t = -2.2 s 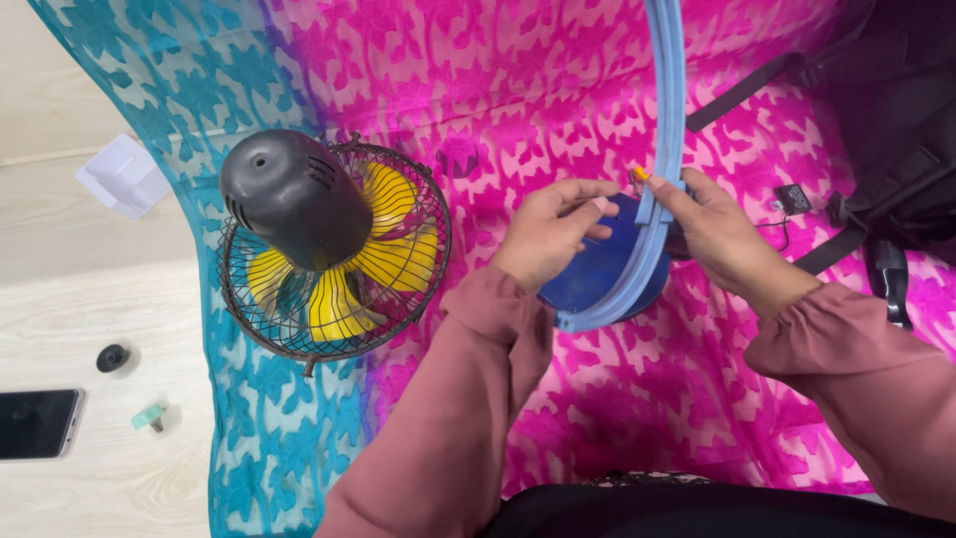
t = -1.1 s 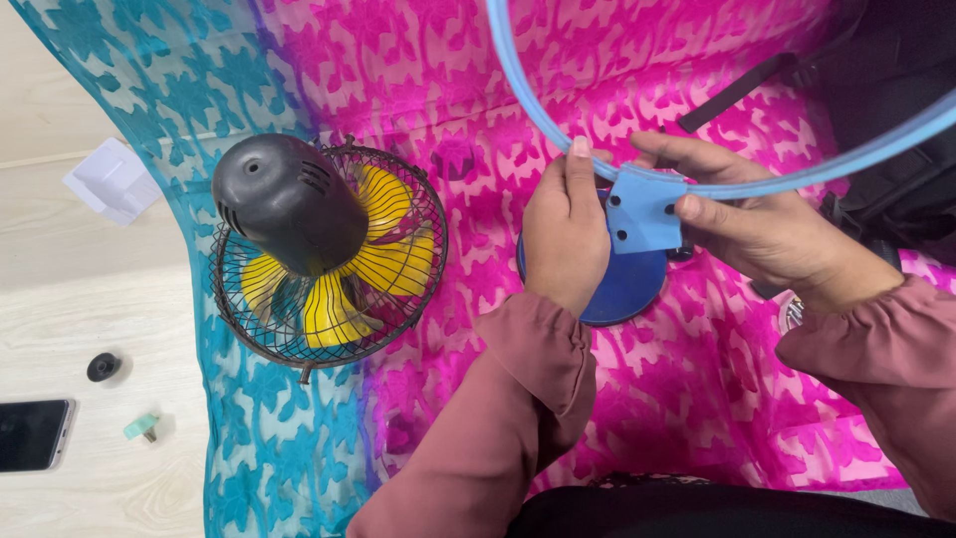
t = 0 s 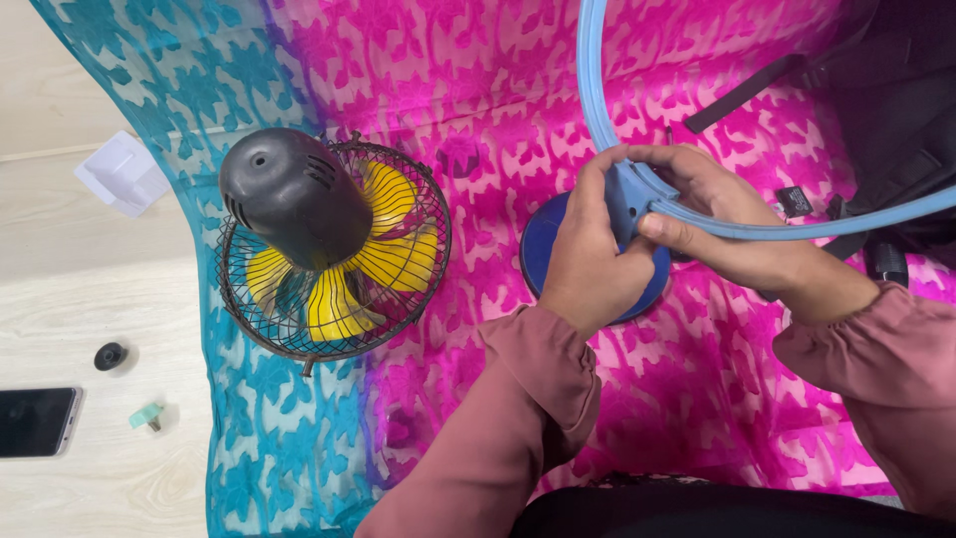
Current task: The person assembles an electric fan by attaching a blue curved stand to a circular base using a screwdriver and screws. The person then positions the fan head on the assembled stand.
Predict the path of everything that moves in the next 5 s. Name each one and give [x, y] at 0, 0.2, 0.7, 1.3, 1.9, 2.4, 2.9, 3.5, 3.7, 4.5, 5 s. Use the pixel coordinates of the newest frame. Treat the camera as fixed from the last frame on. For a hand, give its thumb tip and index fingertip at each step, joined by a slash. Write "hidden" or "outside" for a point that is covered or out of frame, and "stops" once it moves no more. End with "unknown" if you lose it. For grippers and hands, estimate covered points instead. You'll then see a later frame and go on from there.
light blue curved fan stand with mounting block: [633, 194] [634, 194] [609, 190] [649, 128] [650, 132] [621, 136] [631, 162] [614, 184] [619, 179] [560, 187] [594, 222]
left hand: [655, 225]/[620, 146] [648, 231]/[622, 157] [626, 225]/[596, 148] [673, 173]/[598, 96] [683, 151]/[605, 105] [634, 176]/[591, 116] [639, 207]/[603, 150] [627, 220]/[592, 170] [631, 211]/[595, 161] [565, 205]/[537, 189] [592, 249]/[578, 214]
right hand: [648, 226]/[635, 156] [635, 222]/[630, 163] [645, 236]/[645, 146] [751, 160]/[713, 160] [726, 180]/[695, 180] [697, 147]/[650, 169] [641, 189]/[635, 146] [649, 177]/[635, 157] [647, 177]/[622, 160] [702, 178]/[677, 186] [637, 231]/[616, 218]

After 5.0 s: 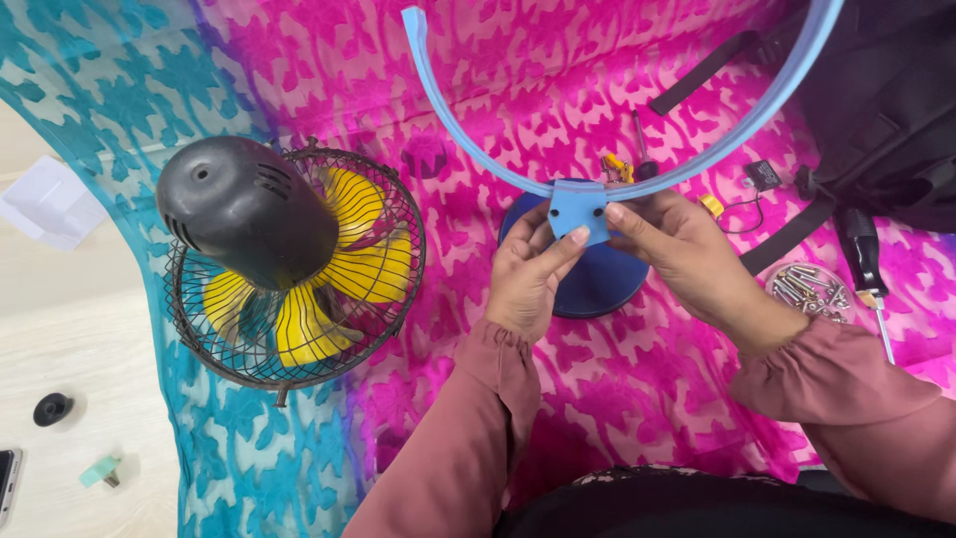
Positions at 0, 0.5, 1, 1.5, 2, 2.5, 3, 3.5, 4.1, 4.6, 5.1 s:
light blue curved fan stand with mounting block: [578, 209] [582, 202] [561, 235] [554, 229] stops
small clear round dish of screws: [807, 296] [807, 296] [807, 296] [807, 296] [814, 311] [805, 300] [732, 172] [690, 169] [697, 177] stops
left hand: [578, 237]/[560, 203] [581, 238]/[549, 182] [559, 248]/[536, 227] [554, 238]/[527, 227] [554, 238]/[531, 226] [549, 235]/[528, 224] [544, 235]/[522, 226] [549, 231]/[532, 221] stops
right hand: [623, 213]/[598, 203] [622, 207]/[595, 195] [607, 242]/[597, 235] [764, 332]/[840, 258] [805, 347]/[848, 272] [797, 322]/[839, 270] [728, 198]/[772, 141] [711, 173]/[738, 157] [692, 182]/[695, 167] [693, 172]/[699, 170] [652, 187]/[640, 154]

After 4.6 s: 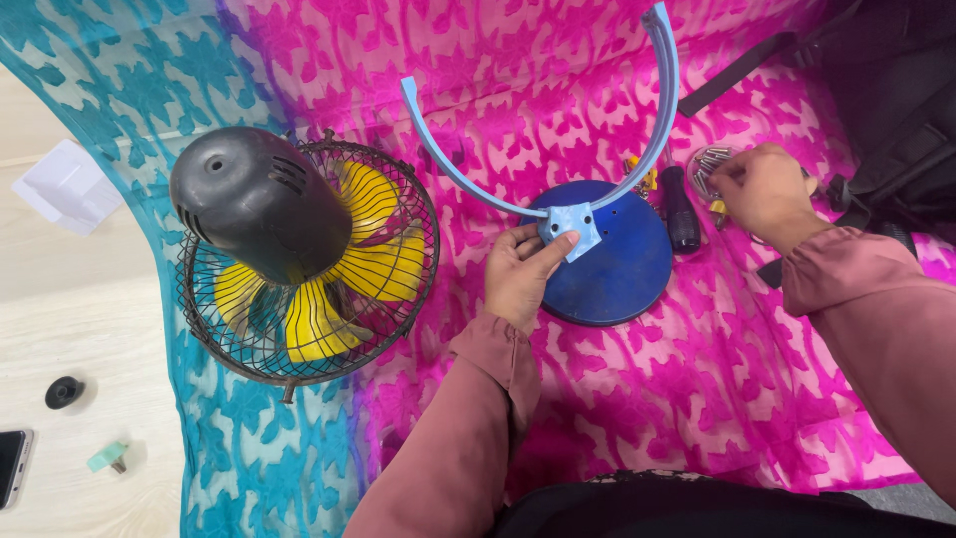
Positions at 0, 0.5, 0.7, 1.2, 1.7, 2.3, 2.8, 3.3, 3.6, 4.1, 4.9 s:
light blue curved fan stand with mounting block: [571, 229] [572, 222] [574, 226] [577, 230] [578, 231] [577, 234] [588, 201] [596, 196] [600, 202] [609, 200] [610, 215]
long silver screw: hidden [657, 175] [627, 212] [602, 226] [598, 225] [601, 209] [605, 194] [617, 188] [623, 199] [633, 195] hidden
left hand: [571, 236]/[547, 225] [570, 232]/[554, 226] [572, 236]/[558, 223] [578, 238]/[555, 226] [579, 240]/[556, 226] [572, 247]/[555, 220] [577, 208]/[576, 187] [587, 205]/[584, 185] [595, 213]/[586, 189] [599, 206]/[590, 187] [589, 194]/[614, 205]
right hand: [715, 179]/[722, 178] [676, 191]/[665, 157] [635, 216]/[630, 196] [601, 235]/[606, 221] [612, 231]/[608, 220] [608, 234]/[638, 214] [616, 216]/[597, 187] [629, 202]/[608, 190] [631, 197]/[612, 192] [643, 195]/[626, 179] [662, 199]/[633, 198]

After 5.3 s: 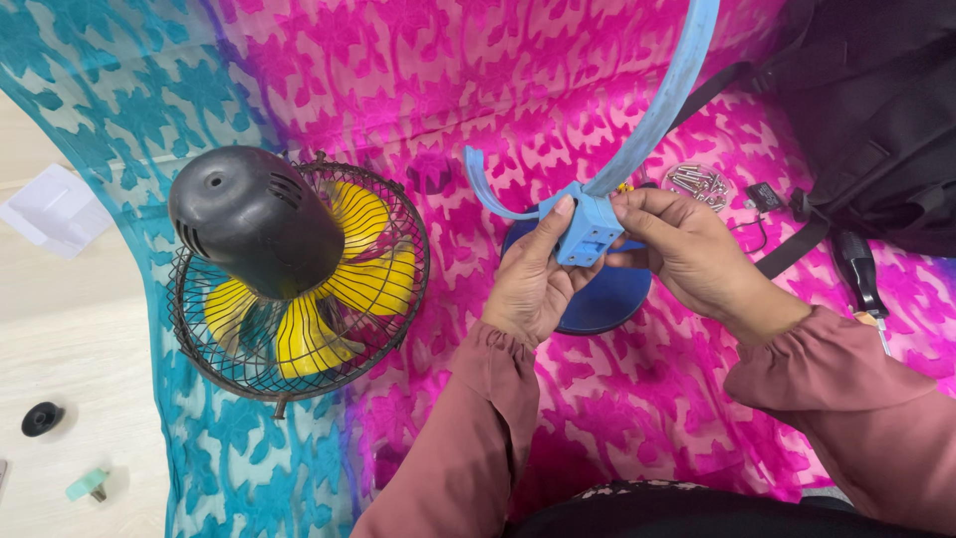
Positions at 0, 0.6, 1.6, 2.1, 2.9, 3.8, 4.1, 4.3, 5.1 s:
light blue curved fan stand with mounting block: [586, 226] [579, 228] [579, 229] [566, 244] [579, 251] [587, 247] [581, 238] stops
left hand: [556, 205]/[586, 211] [544, 204]/[577, 211] [598, 220]/[573, 206] [579, 250]/[532, 233] [580, 264]/[536, 257] [574, 257]/[531, 255] [567, 247]/[526, 243] stops
right hand: [632, 210]/[607, 210] [621, 214]/[605, 214] [602, 221]/[609, 212] [586, 250]/[590, 237] [591, 258]/[601, 242] [723, 181]/[732, 176] [722, 190]/[733, 186] [723, 190]/[736, 184] [708, 168]/[717, 165]

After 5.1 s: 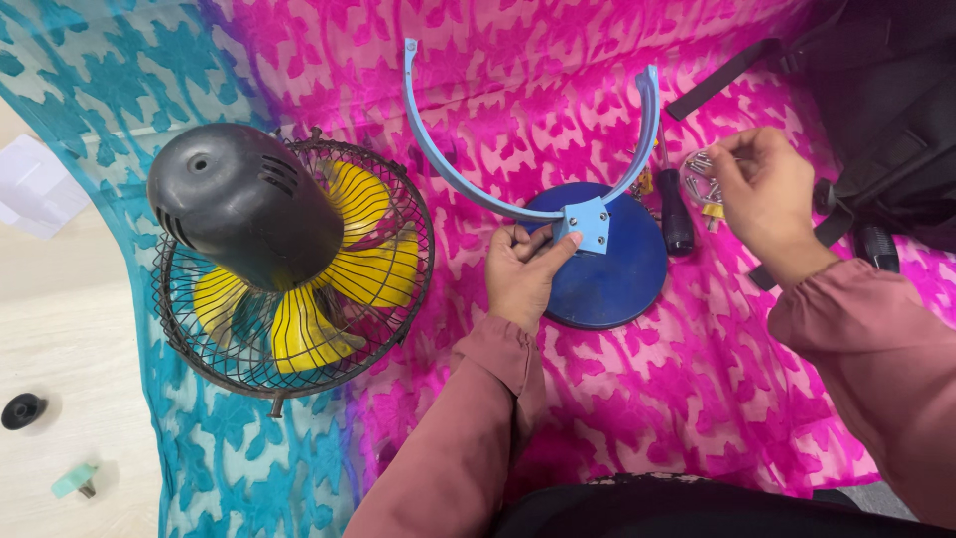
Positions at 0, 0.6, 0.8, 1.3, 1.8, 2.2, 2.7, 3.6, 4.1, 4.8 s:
light blue curved fan stand with mounting block: [586, 224] [569, 227] stops
small metal nut: [713, 151] [571, 222] stops
right hand: [714, 156]/[723, 153] [584, 227]/[580, 212] [581, 222]/[576, 208] [584, 230]/[582, 213] [582, 227]/[587, 216] [577, 228]/[579, 215] [580, 227]/[577, 215] [576, 230]/[577, 208] [573, 232]/[583, 218] [586, 244]/[579, 212]

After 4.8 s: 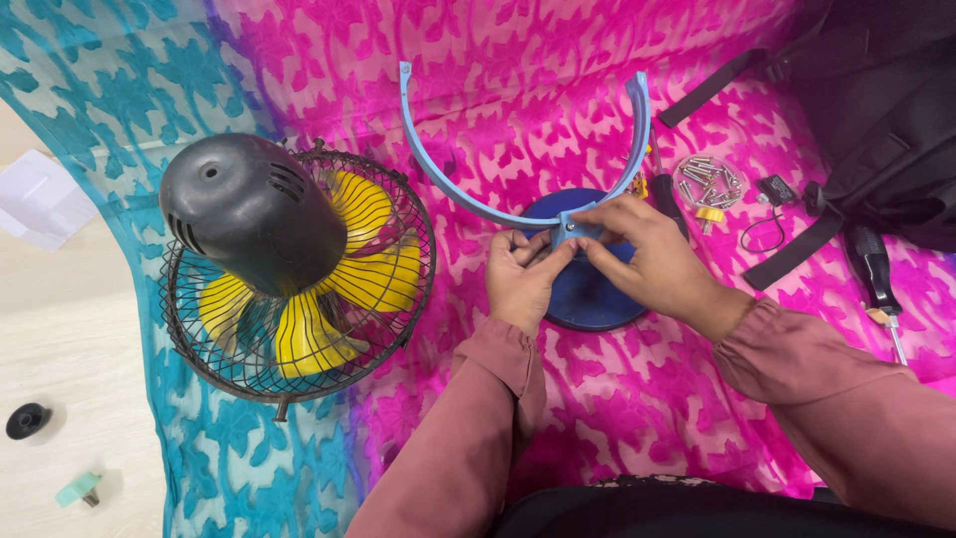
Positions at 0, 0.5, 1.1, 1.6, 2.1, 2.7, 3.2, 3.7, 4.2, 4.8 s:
right hand: [586, 248]/[579, 217] [581, 239]/[578, 218] [572, 235]/[586, 225] [576, 238]/[583, 224] [585, 232]/[587, 221] [582, 237]/[578, 222] [574, 241]/[570, 224] [575, 246]/[571, 227] [583, 241]/[579, 220] [585, 236]/[580, 224]

